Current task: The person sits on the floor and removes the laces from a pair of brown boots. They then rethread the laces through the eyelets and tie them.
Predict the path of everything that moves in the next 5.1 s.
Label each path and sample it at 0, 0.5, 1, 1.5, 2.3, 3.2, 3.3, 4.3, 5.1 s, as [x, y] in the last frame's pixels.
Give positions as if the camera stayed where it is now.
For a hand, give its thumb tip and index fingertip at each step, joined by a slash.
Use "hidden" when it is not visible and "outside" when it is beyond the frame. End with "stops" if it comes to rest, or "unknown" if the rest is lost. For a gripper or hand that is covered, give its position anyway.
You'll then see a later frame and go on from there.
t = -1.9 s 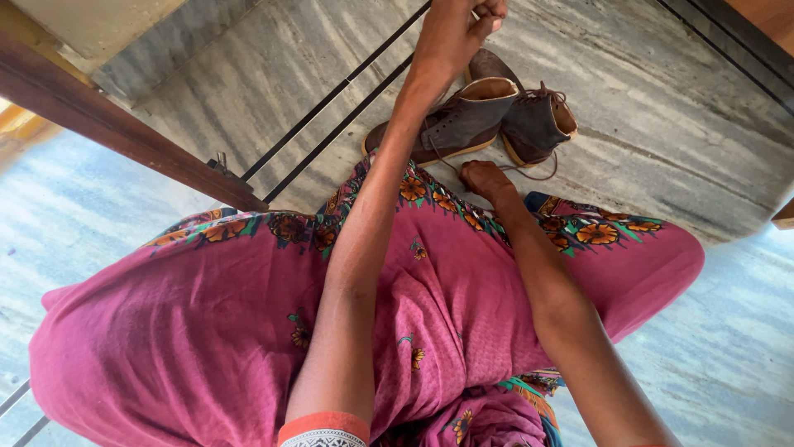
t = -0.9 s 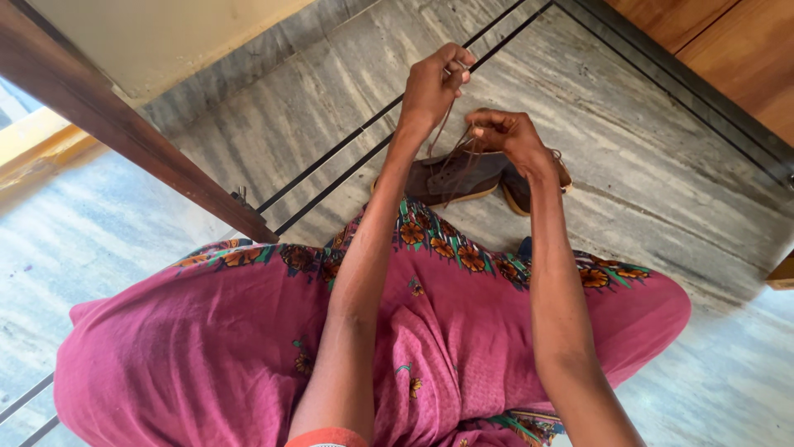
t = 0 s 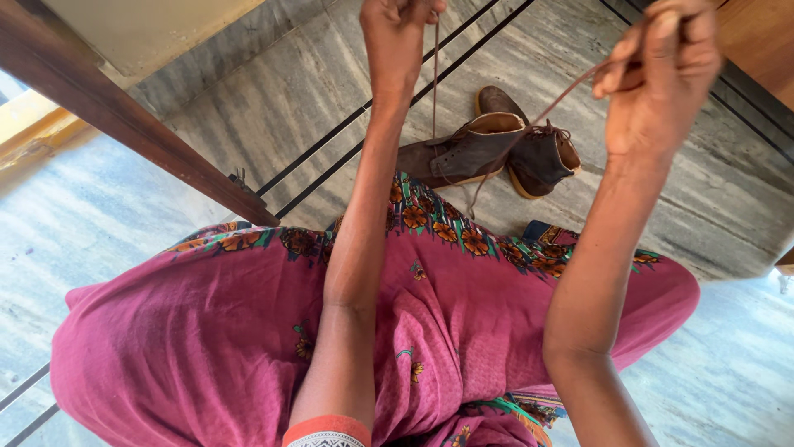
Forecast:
brown shoelace: [509, 144] [520, 145] [495, 107] [496, 103] [492, 106] [495, 108] [501, 103] [535, 106] [603, 111]
left hand: outside outside [532, 38]/[533, 25] [528, 37]/[533, 15] [529, 42]/[532, 29] [532, 37]/[533, 29] [507, 47]/[515, 20] [446, 71]/[452, 82] [534, 96]/[539, 92]
right hand: [669, 16]/[649, 29] [655, 24]/[649, 16] [550, 41]/[559, 27] [537, 42]/[544, 32] [531, 47]/[539, 39] [536, 43]/[537, 38] [549, 39]/[549, 32] [682, 30]/[662, 41] outside/[783, 60]

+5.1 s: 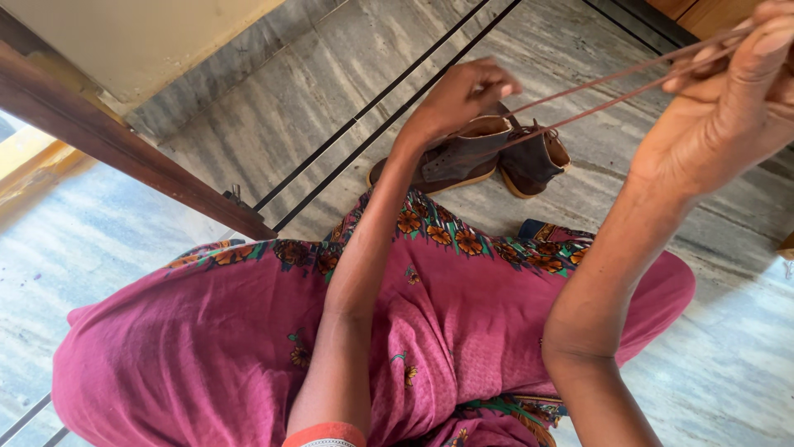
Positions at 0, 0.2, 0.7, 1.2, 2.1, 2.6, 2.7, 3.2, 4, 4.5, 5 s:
brown shoelace: [573, 104] [582, 97] [519, 84] [439, 117] [434, 150] [421, 141] [430, 147] [504, 129] [556, 125] [555, 136] [473, 194]
left hand: [511, 95]/[516, 91] [545, 83]/[559, 70] [471, 111]/[463, 114] [464, 75]/[460, 72] [437, 131]/[444, 125] [419, 110]/[425, 110] [425, 97]/[429, 97] [441, 124]/[450, 122] [453, 170]/[461, 158] [540, 131]/[555, 117] [450, 94]/[436, 96]
right hand: [767, 46]/[742, 41] [766, 45]/[743, 39] [774, 18]/[749, 32] [507, 48]/[500, 56] [423, 119]/[424, 131] [426, 97]/[424, 96] [444, 78]/[437, 79] [622, 18]/[602, 33] [775, 47]/[724, 66] [654, 8]/[630, 35] [494, 60]/[489, 65]

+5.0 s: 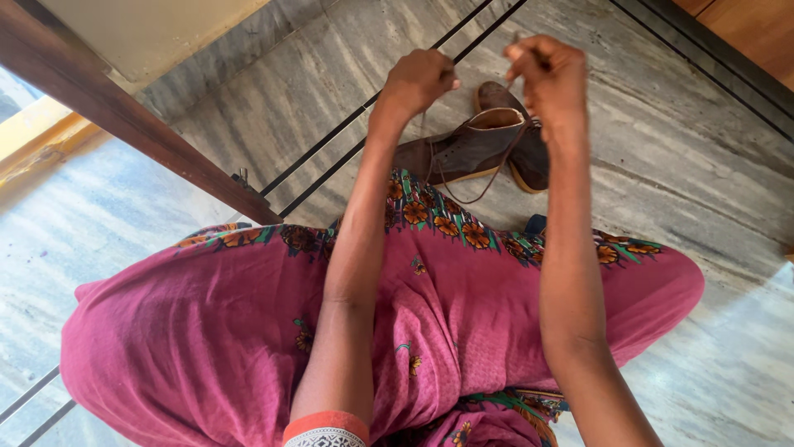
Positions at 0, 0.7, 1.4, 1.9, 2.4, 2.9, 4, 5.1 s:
brown leather boot: [464, 150] [464, 150] [464, 150] [449, 120] [453, 122] [457, 137] [464, 145] [468, 152]
brown shoelace: [484, 184] [447, 136] [451, 178] [449, 166] [449, 167] [449, 172] [450, 174] [453, 119]
left hand: [464, 80]/[449, 82] [489, 75]/[497, 74] [412, 135]/[411, 135] [440, 137]/[441, 131] [443, 138]/[442, 136] [442, 145]/[441, 142] [446, 137]/[444, 138] [446, 110]/[458, 87]
right hand: [512, 46]/[506, 51] [488, 48]/[490, 41] [486, 86]/[484, 80] [461, 121]/[457, 122] [458, 145]/[455, 143] [453, 144]/[453, 146] [449, 148]/[446, 147] [480, 67]/[471, 69]

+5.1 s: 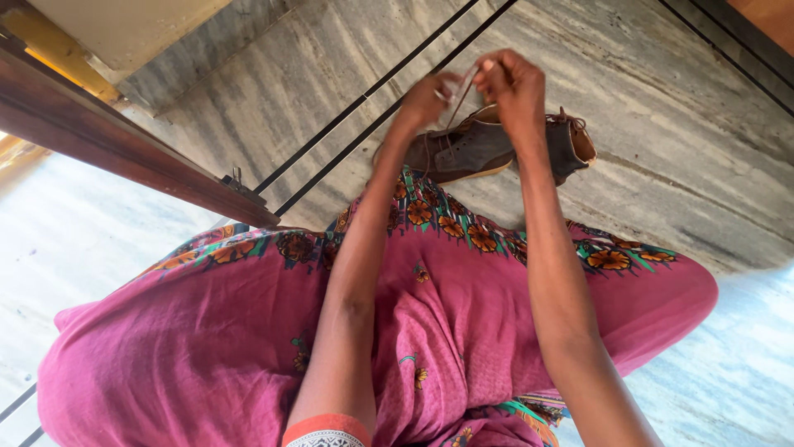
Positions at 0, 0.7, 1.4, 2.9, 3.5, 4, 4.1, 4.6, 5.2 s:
brown leather boot: [466, 149] [466, 149] [472, 146] [464, 137] [470, 131] [459, 146] stops
brown shoelace: [454, 117] [459, 137] [452, 160] [446, 142] [443, 142] [454, 175] [453, 173] stops
left hand: [448, 104]/[461, 79] [456, 104]/[459, 116] [480, 210]/[480, 207] [425, 134]/[424, 129] [439, 104]/[435, 114] [462, 125]/[452, 129] [455, 118]/[447, 123] [451, 118]/[444, 117] [453, 111]/[443, 119]
right hand: [487, 64]/[477, 67] [493, 119]/[484, 117] [452, 167]/[460, 167] [458, 146]/[462, 149] [454, 153]/[458, 153] [452, 134]/[448, 132] [457, 134]/[453, 140] [446, 139]/[447, 131] [448, 124]/[444, 120]

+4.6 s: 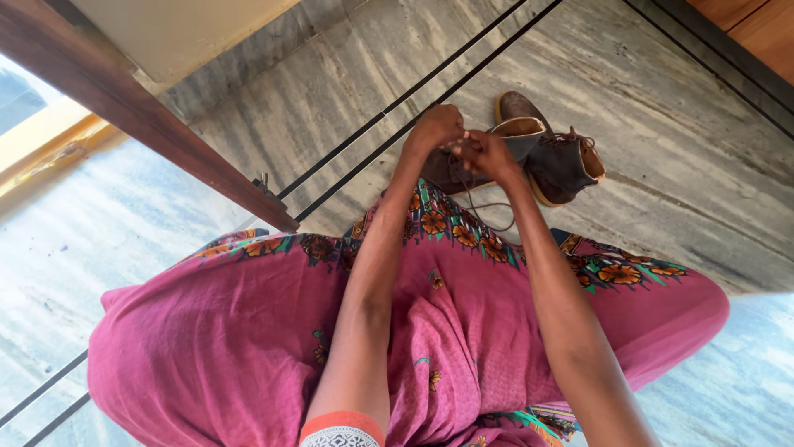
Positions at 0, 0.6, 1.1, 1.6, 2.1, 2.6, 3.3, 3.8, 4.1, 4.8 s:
brown shoelace: [466, 184] [466, 181] [468, 179] [473, 133] [463, 172] [460, 157] [463, 164] [463, 164] [463, 173] [460, 174]
left hand: [464, 134]/[458, 133] [467, 126]/[458, 133] [459, 113]/[456, 119] [436, 39]/[442, 44] [380, 20]/[399, 5] [464, 104]/[466, 102] [415, 67]/[420, 67] [460, 133]/[463, 133] [456, 151]/[457, 149] [451, 157]/[457, 155]
right hand: [460, 153]/[461, 145] [462, 137]/[459, 134] [468, 136]/[467, 129] [481, 163]/[486, 169] [466, 124]/[471, 93] [476, 167]/[472, 144] [468, 166]/[467, 160] [473, 168]/[472, 164] [472, 172]/[471, 160] [473, 168]/[470, 153]

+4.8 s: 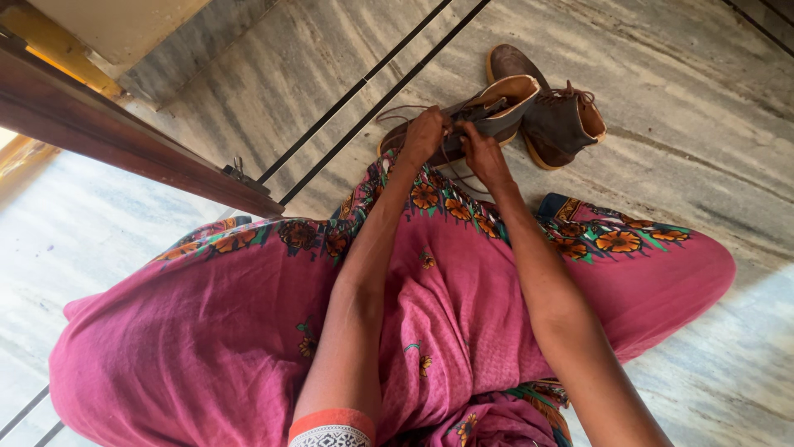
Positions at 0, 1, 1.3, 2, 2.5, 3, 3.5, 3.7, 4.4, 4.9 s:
brown shoelace: [447, 151] [448, 157] [448, 158] [446, 159] [445, 159] [446, 159] [445, 159] [446, 160] [450, 173] [476, 189]
left hand: [441, 128]/[447, 125] [445, 134]/[449, 131] [446, 135]/[452, 132] [448, 139]/[453, 134] [446, 141]/[449, 135] [445, 135]/[451, 133] [447, 137]/[453, 133] [445, 136]/[455, 131] [445, 129]/[454, 117] [482, 148]/[478, 148]
right hand: [463, 140]/[459, 124] [461, 142]/[461, 135] [461, 143]/[465, 134] [460, 145]/[463, 135] [459, 143]/[463, 134] [460, 143]/[465, 135] [462, 146]/[464, 128] [461, 144]/[460, 131] [459, 149]/[462, 143] [517, 130]/[513, 136]

